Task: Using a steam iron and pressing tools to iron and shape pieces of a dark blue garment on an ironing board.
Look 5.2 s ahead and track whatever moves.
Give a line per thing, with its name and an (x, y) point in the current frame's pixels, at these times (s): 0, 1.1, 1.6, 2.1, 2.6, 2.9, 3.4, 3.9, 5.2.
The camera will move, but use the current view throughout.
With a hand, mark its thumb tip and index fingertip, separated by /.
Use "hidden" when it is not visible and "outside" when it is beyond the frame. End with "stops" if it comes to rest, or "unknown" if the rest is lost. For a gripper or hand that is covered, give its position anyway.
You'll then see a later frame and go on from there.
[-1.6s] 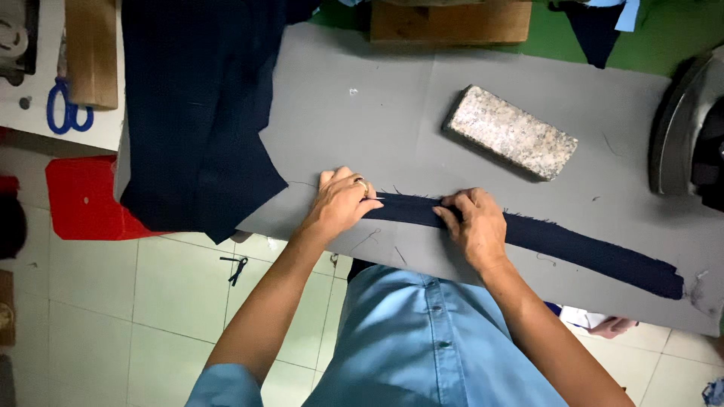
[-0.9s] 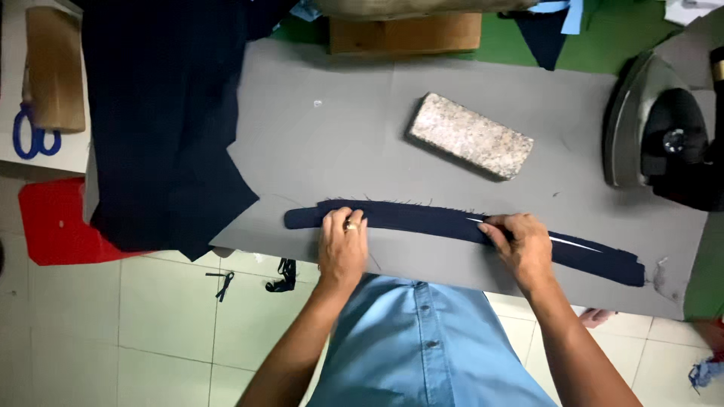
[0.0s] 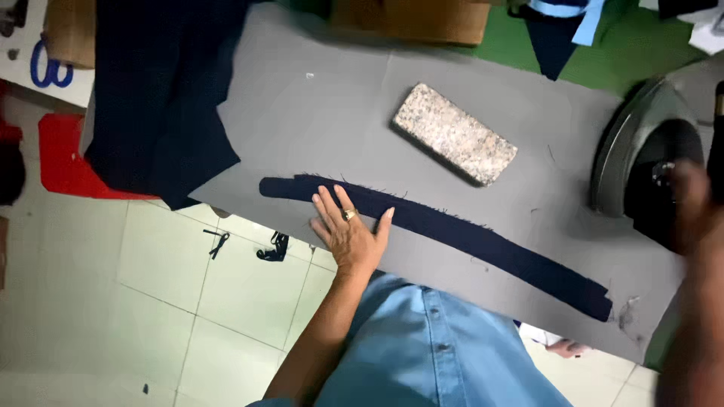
steam iron with black handle: (656, 164) (410, 212) (336, 189) (286, 174) (372, 200) (432, 223) (307, 193) (296, 184) (478, 236)
left hand: (390, 209)/(335, 186) (303, 203)/(311, 189) (268, 193)/(273, 187) (231, 212)/(225, 203) (246, 215)/(243, 206) (249, 216)/(248, 207) (231, 224)/(227, 215) (330, 220)/(311, 210) (256, 227)/(252, 223)
right hand: (664, 167)/(715, 149) (373, 234)/(413, 223) (294, 215)/(335, 194) (236, 198)/(271, 167) (332, 215)/(375, 206) (402, 228)/(449, 226) (269, 181)/(314, 178) (251, 171)/(297, 167) (449, 252)/(493, 240)

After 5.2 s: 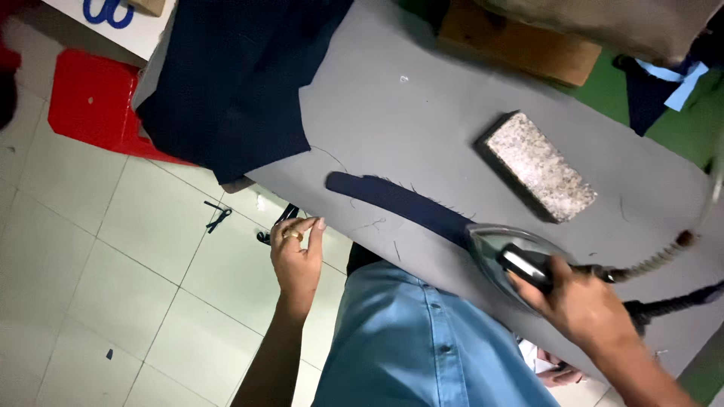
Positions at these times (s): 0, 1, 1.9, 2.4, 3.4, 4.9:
steam iron with black handle: (543, 274) (445, 227) (580, 295) (547, 271) (474, 229) (403, 200)
left hand: (320, 223)/(315, 219) (318, 194)/(299, 164) (427, 200)/(426, 156) (418, 197)/(417, 161) (370, 190)/(366, 182) (277, 150)/(276, 144)
right hand: (513, 283)/(556, 279) (437, 239)/(433, 223) (562, 311)/(572, 294) (519, 285)/(531, 277) (448, 248)/(457, 228) (383, 198)/(382, 192)

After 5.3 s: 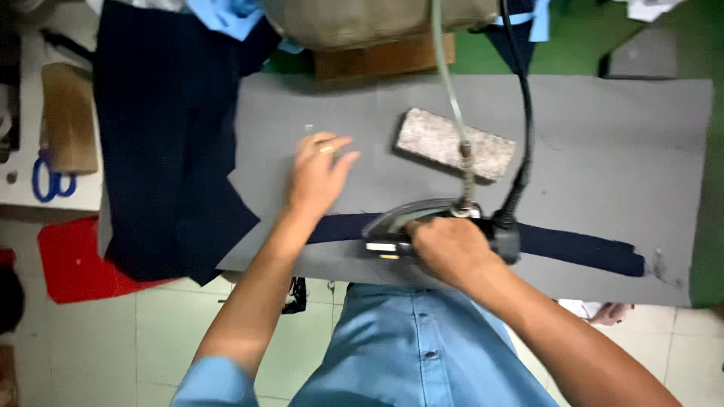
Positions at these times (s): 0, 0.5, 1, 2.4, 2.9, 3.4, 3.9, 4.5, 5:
steam iron with black handle: (443, 232) (542, 241) (545, 237) (547, 271) (627, 286) (666, 221) (704, 119) (718, 118) (691, 115)
speckled granite block: (455, 145) (447, 150) (330, 234) (379, 231) (464, 230) (514, 233) (525, 232) (541, 226) (453, 173)
left hand: (355, 151)/(349, 140) (455, 180)/(474, 145) (345, 256)/(358, 221) (390, 256)/(408, 226) (471, 257)/(496, 228) (516, 259)/(549, 227) (530, 261)/(557, 226) (547, 253)/(578, 212) (465, 204)/(485, 160)
right hand: (424, 241)/(423, 241) (523, 261)/(523, 241) (525, 246)/(530, 227) (524, 285)/(529, 265) (615, 308)/(614, 290) (650, 207)/(674, 204) outside outside outside

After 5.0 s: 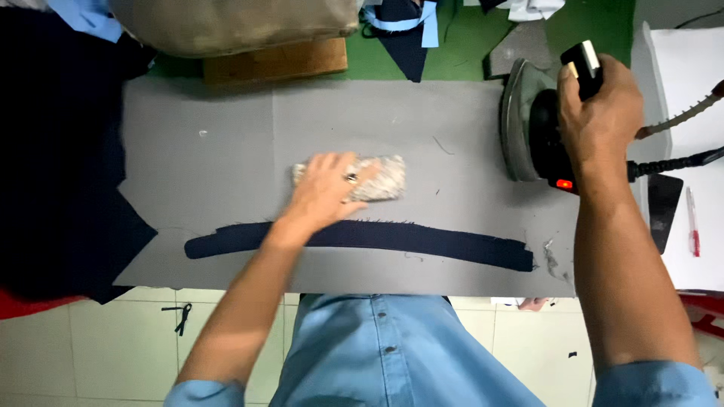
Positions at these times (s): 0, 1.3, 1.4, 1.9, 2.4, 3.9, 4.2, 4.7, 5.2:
steam iron with black handle: (552, 124) (548, 128) (547, 128) (548, 128) (548, 128) (549, 127) (549, 125) (546, 127) (518, 141)
speckled granite block: (350, 180) (213, 163) stops
left hand: (365, 209)/(379, 166) (276, 253)/(267, 228) (274, 252)/(264, 229) (253, 255)/(244, 237) (251, 255)/(244, 237) (253, 253)/(247, 236) (252, 255)/(246, 237) (258, 253)/(251, 234) (233, 253)/(223, 236)
right hand: (572, 67)/(581, 71) (573, 72)/(586, 88) (572, 73)/(582, 86) (579, 88)/(584, 89) (575, 80)/(582, 83) (576, 69)/(590, 69) (574, 70)/(596, 67) (576, 70)/(595, 64) (441, 189)/(475, 158)

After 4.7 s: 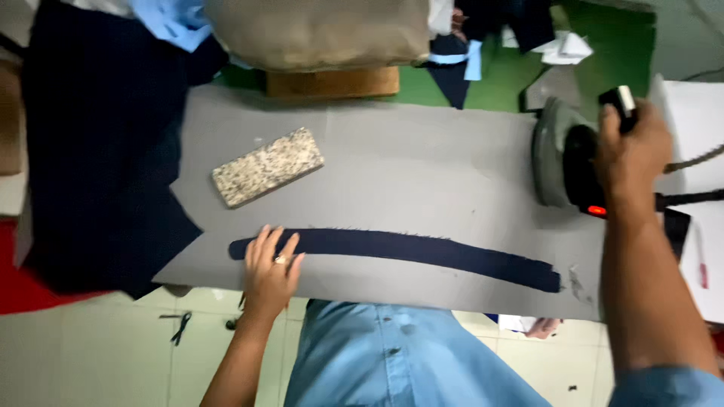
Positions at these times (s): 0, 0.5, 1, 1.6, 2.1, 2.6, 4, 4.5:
long dark blue fabric strip: (396, 245) (396, 245) (406, 248) (333, 241) (358, 255) (403, 255) (350, 263) (350, 263)
steam iron with black handle: (584, 156) (574, 163) (574, 163) (574, 163) (574, 163) (574, 163) (560, 196) (390, 265)
left hand: (300, 255)/(297, 237) (276, 254)/(269, 237) (260, 251)/(249, 244) (178, 239)/(171, 234) (235, 249)/(234, 260) (308, 258)/(312, 210) (357, 289)/(341, 254) (295, 263)/(268, 232)
right hand: (611, 108)/(627, 105) (487, 205)/(525, 178) (449, 269)/(466, 239) (454, 269)/(450, 257) (416, 274)/(421, 250) (318, 271)/(327, 267) (556, 162)/(567, 157) (382, 305)/(420, 280)

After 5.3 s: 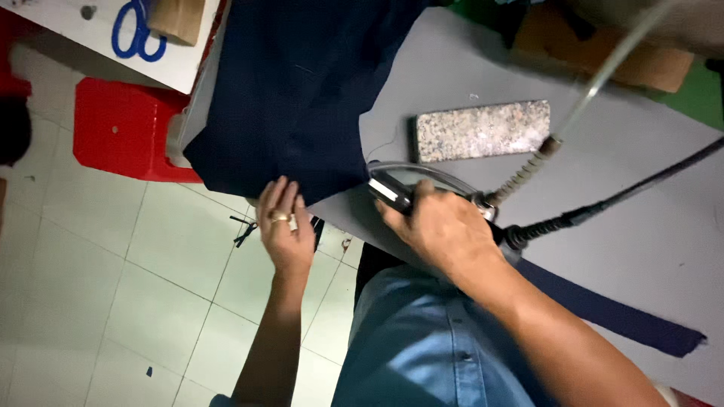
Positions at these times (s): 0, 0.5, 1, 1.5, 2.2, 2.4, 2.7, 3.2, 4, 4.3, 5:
long dark blue fabric strip: (523, 272) (523, 272) (523, 272) (523, 272) (523, 272) (523, 272) (523, 272) (523, 272) (523, 272) (523, 272) (559, 253)
steam iron with black handle: (441, 206) (536, 268) (641, 320) (567, 287) (419, 220) (496, 263) (608, 336) (658, 364) outside outside outside
speckled granite block: (482, 131) (482, 131) (482, 131) (482, 131) (482, 131) (482, 131) (469, 127) (532, 277) (650, 307) (601, 197) (614, 159)
left hand: (300, 199)/(296, 185) (394, 227)/(379, 203) (507, 251)/(505, 203) (496, 244)/(490, 203) (372, 157)/(368, 142) (484, 158)/(489, 115) (500, 164)/(531, 107) (564, 326)/(616, 309) (722, 368)/(713, 344) (637, 247)/(684, 230) (437, 245)/(437, 217)
right hand: (379, 210)/(422, 209) (502, 294)/(530, 276) (657, 353)/(645, 312) (563, 330)/(574, 304) (401, 226)/(433, 219) (488, 288)/(515, 266) (637, 376)/(652, 351) outside outside outside (693, 255)/(679, 243)

